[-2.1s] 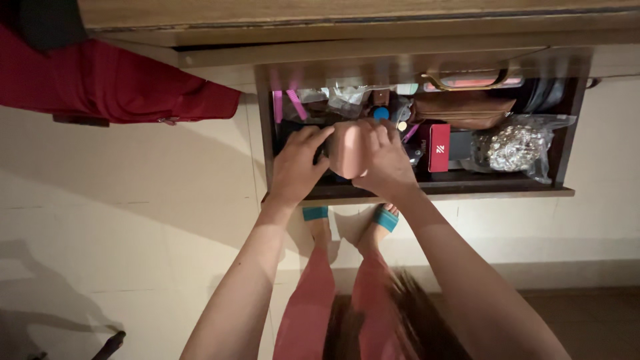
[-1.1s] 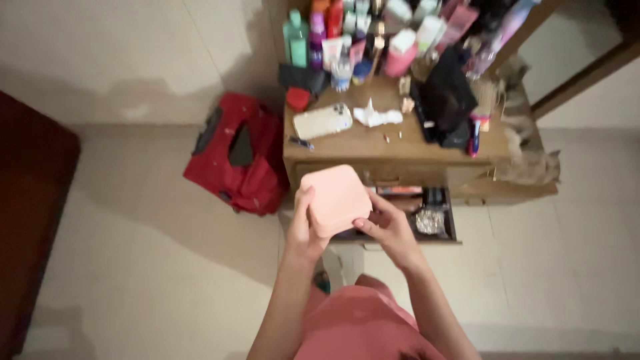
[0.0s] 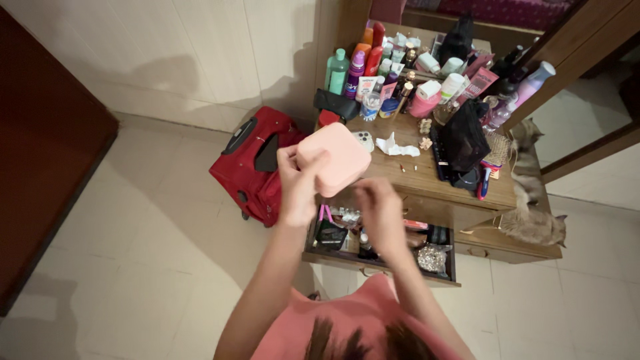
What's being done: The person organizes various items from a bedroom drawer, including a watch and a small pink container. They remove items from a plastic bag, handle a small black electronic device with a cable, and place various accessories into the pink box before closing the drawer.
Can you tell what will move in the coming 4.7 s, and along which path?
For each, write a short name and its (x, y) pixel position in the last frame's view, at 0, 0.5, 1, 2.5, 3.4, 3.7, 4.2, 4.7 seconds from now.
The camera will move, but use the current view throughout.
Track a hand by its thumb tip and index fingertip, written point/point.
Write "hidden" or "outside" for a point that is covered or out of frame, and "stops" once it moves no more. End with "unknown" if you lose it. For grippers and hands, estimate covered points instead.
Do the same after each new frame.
pink zippered jewelry box: (334, 159) (335, 175) (342, 173) (374, 197) (372, 192) stops
white plastic packet with barcode: hidden hidden hidden (374, 208) (381, 186) (416, 161) (409, 157) (382, 158)
left hand: (324, 155)/(303, 145) (323, 175)/(320, 157) (336, 174)/(317, 165) (337, 180)/(382, 189) (340, 177)/(382, 190) (340, 175)/(387, 192) (339, 175)/(386, 192) (342, 176)/(380, 188)
right hand: (360, 191)/(359, 186) (377, 189)/(378, 183) (336, 224)/(330, 211) (400, 155)/(395, 151) (401, 193)/(395, 179) (431, 160)/(428, 150) (419, 176)/(421, 150) (404, 187)/(390, 168)

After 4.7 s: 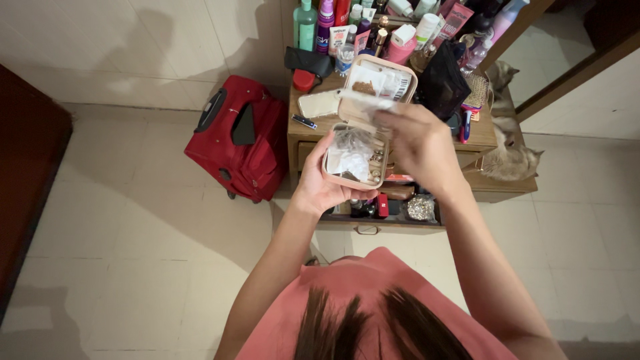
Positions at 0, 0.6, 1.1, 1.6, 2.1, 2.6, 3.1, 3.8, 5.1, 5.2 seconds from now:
pink zippered jewelry box: (360, 144) (357, 141) (358, 121) (359, 111) (360, 139) (362, 138) (355, 136) (351, 138) (353, 126) (355, 127)
white plastic packet with barcode: (367, 105) (340, 117) (338, 133) (331, 122) (384, 76) (401, 70) (377, 117) (362, 134) (357, 147) (360, 149)
small plastic bag of gold jewelry: (351, 156) (347, 152) (338, 154) (339, 142) (373, 111) (382, 108) (368, 121) (353, 146) (372, 171) (374, 173)
left hand: (326, 133)/(367, 141) (321, 128)/(365, 134) (320, 129)/(357, 131) (318, 122)/(359, 129) (323, 115)/(377, 126) (328, 120)/(379, 128) (326, 141)/(361, 126) (326, 148)/(352, 131) (338, 155)/(364, 135) (339, 154)/(368, 133)
right hand: (392, 133)/(376, 115) (359, 135)/(358, 125) (353, 163)/(352, 140) (351, 156)/(344, 131) (388, 100)/(381, 104) (400, 95)/(392, 98) (384, 133)/(375, 114) (365, 156)/(359, 129) (375, 144)/(369, 133) (385, 126)/(390, 105)

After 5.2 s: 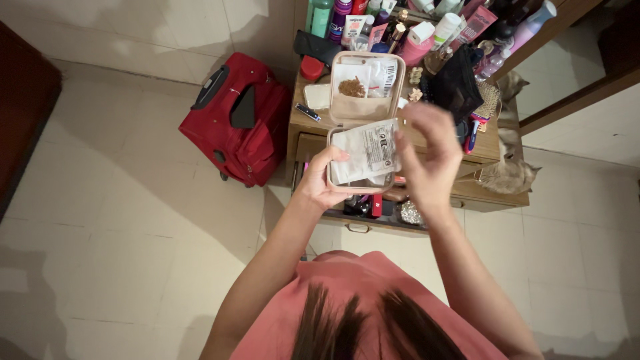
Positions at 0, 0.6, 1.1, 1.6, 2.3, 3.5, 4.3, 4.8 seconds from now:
pink zippered jewelry box: (363, 128) (363, 149) (354, 145) (350, 136) (351, 138) (99, 237) outside hidden
white plastic packet with barcode: (365, 152) (360, 170) (356, 165) (350, 160) hidden hidden hidden hidden
left hand: (343, 155)/(375, 135) (329, 134)/(367, 127) (322, 132)/(364, 127) (311, 123)/(353, 116) (314, 136)/(346, 114) (37, 281)/(45, 255) outside unknown
right hand: (397, 133)/(405, 112) (379, 145)/(385, 124) (380, 169)/(382, 124) (377, 152)/(397, 113) (378, 151)/(369, 125) (104, 213)/(82, 203) outside unknown

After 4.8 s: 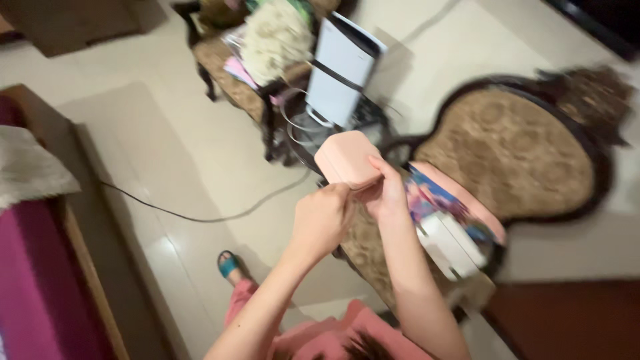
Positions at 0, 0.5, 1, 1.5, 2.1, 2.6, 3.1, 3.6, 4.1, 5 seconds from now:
pink zippered jewelry box: (349, 162) (215, 45) outside outside outside outside outside outside outside outside
left hand: (350, 200)/(347, 198) (197, 64)/(197, 63) outside outside outside outside outside outside outside outside
right hand: (374, 159)/(363, 155) (244, 45)/(240, 52) outside outside outside outside outside outside outside outside

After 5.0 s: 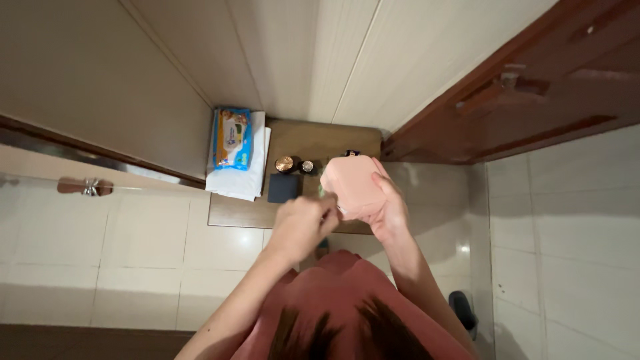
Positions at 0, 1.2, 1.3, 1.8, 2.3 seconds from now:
pink zippered jewelry box: (355, 186) (318, 214) (319, 212) (311, 196) (302, 203)
left hand: (335, 212)/(332, 209) (291, 234)/(287, 225) (289, 237)/(286, 227) (286, 254)/(284, 246) (233, 288)/(252, 267)
right hand: (377, 176)/(372, 161) (321, 215)/(329, 212) (322, 213)/(334, 213) (316, 209)/(323, 201) (292, 229)/(288, 220)

